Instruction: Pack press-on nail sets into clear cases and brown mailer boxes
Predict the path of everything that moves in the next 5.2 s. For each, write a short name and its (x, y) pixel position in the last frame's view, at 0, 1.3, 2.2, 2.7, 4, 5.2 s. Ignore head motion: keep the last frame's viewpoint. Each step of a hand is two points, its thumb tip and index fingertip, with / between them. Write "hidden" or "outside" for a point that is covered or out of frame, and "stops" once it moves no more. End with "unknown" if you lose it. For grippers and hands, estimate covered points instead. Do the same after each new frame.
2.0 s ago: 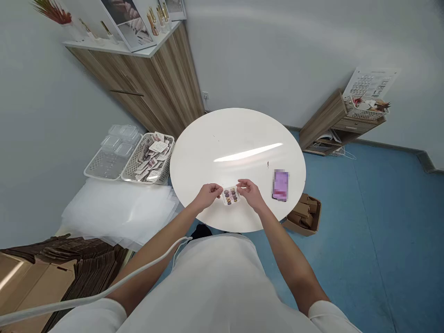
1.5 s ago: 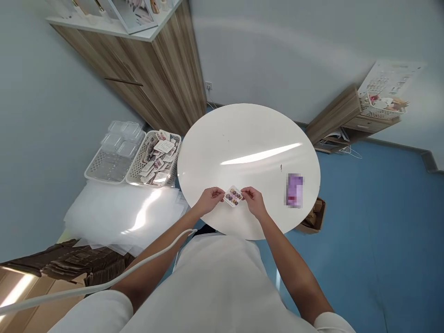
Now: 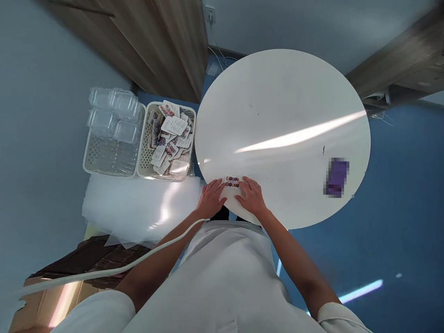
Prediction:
white card of press-on nails: (232, 182) (217, 169) stops
clear hinged plastic case: hidden hidden hidden hidden (125, 134) (153, 251)
left hand: (225, 198)/(226, 184) (213, 188)/(211, 173) (213, 231)/(211, 218) (173, 266)/(174, 250) (127, 146)/(122, 139) (145, 252)/(138, 240)
right hand: (236, 196)/(237, 182) (224, 191)/(221, 177) (245, 218)/(239, 209) (200, 239)/(194, 231) (136, 143)/(133, 129) (156, 247)/(155, 229)

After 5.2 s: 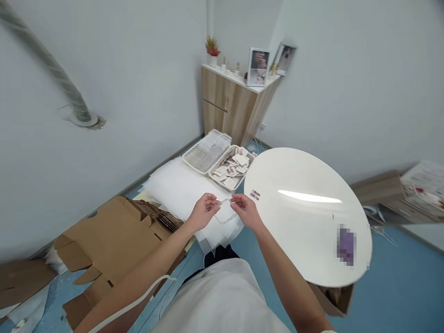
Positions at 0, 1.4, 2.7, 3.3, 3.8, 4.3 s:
clear hinged plastic case: (225, 210) (324, 241) (335, 245) (329, 245) (333, 245) (333, 248)
left hand: (222, 207)/(216, 200) (330, 242)/(315, 226) (328, 236)/(321, 234) (328, 243)/(320, 240) (331, 255)/(321, 229) (330, 259)/(325, 235)
right hand: (233, 205)/(232, 197) (323, 255)/(329, 237) (340, 262)/(339, 240) (338, 247)/(334, 242) (337, 263)/(339, 248) (339, 268)/(341, 250)

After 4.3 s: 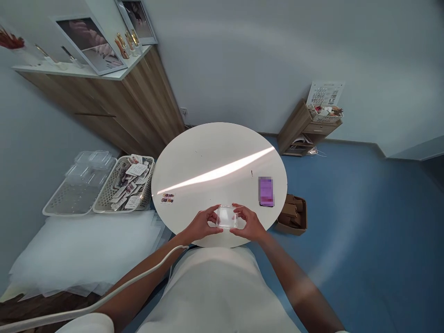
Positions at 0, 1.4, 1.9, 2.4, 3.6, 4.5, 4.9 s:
clear hinged plastic case: (227, 216) (225, 214) (221, 209) (221, 209) (222, 201) stops
left hand: (222, 231)/(223, 206) (220, 229)/(219, 220) (217, 223)/(213, 214) (218, 224)/(217, 215) (219, 218)/(215, 208) (218, 223)/(214, 209) (200, 221)/(199, 211)
right hand: (233, 233)/(234, 214) (236, 198)/(230, 206) (227, 220)/(229, 210) (225, 221)/(228, 210) (227, 215)/(228, 206) (226, 216)/(229, 207) (220, 218)/(223, 208)

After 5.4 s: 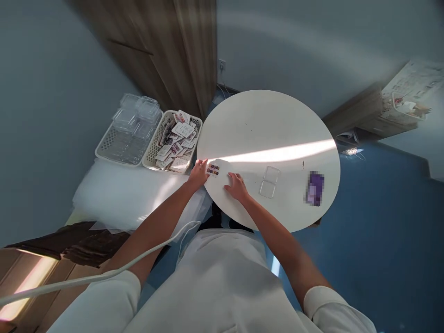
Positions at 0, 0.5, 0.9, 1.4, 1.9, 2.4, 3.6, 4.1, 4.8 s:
white card of press-on nails: (213, 170) (214, 171) (214, 171) (214, 173) (219, 178) (250, 191) (266, 189) (266, 188) (270, 198)
clear hinged plastic case: (269, 183) (269, 183) (269, 183) (269, 183) (269, 183) (269, 183) (269, 183) (269, 183) (272, 193)
left hand: (208, 175)/(208, 161) (209, 178)/(211, 165) (210, 179)/(211, 166) (210, 180)/(211, 165) (214, 183)/(215, 171) (245, 197)/(248, 181) (259, 195)/(263, 181) (259, 193)/(263, 182) (265, 200)/(262, 194)
right hand: (226, 187)/(227, 174) (216, 181)/(219, 168) (217, 180)/(219, 169) (217, 180)/(219, 171) (224, 186)/(225, 171) (254, 197)/(257, 183) (270, 198)/(271, 184) (270, 197)/(272, 184) (275, 206)/(275, 193)

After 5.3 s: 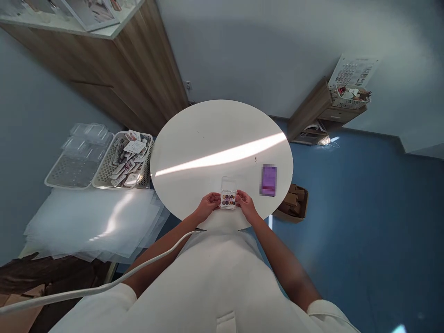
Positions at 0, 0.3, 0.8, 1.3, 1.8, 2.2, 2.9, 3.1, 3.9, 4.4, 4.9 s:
white card of press-on nails: (228, 200) (232, 201) (233, 202) (232, 204) (230, 204) (230, 202) (230, 205) (229, 203) (194, 194) (163, 184) (161, 182)
clear hinged plastic case: (228, 195) (232, 196) (234, 197) (233, 197) (230, 199) (230, 202) (230, 205) (229, 203) (194, 193) (163, 183) (161, 181)
left hand: (223, 202)/(221, 198) (226, 203)/(223, 199) (226, 204)/(225, 199) (225, 205)/(225, 200) (222, 206)/(222, 200) (222, 204)/(223, 199) (223, 207)/(223, 200) (222, 208)/(220, 199) (191, 202)/(188, 189) (163, 191)/(161, 179) (162, 190)/(160, 178)
right hand: (236, 196)/(236, 191) (241, 193)/(239, 190) (241, 193)/(241, 190) (241, 195)/(241, 191) (238, 197)/(238, 192) (240, 197)/(239, 195) (240, 199)/(238, 197) (237, 202)/(238, 195) (199, 200)/(204, 189) (165, 190)/(173, 180) (163, 189)/(170, 179)

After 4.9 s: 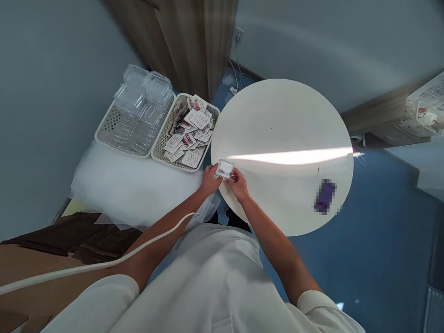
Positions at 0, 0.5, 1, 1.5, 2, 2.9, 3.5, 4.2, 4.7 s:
white foam wrapping sheet: (139, 186) (139, 186) (139, 186) (139, 186) (139, 186) (139, 186) (141, 191) (131, 203) (149, 207)
left hand: (222, 178)/(218, 163) (222, 180)/(218, 165) (215, 201)/(210, 190) (200, 233)/(195, 223) (176, 249)/(173, 237) (171, 197)/(164, 192) (157, 192)/(162, 192) (161, 212)/(157, 206) (183, 216)/(164, 209)
right hand: (227, 179)/(231, 168) (227, 181)/(235, 170) (246, 206)/(248, 191) (225, 223)/(222, 216) (204, 229)/(203, 219) (174, 189)/(169, 177) (167, 193)/(160, 182) (150, 192)/(145, 193) (214, 205)/(197, 198)

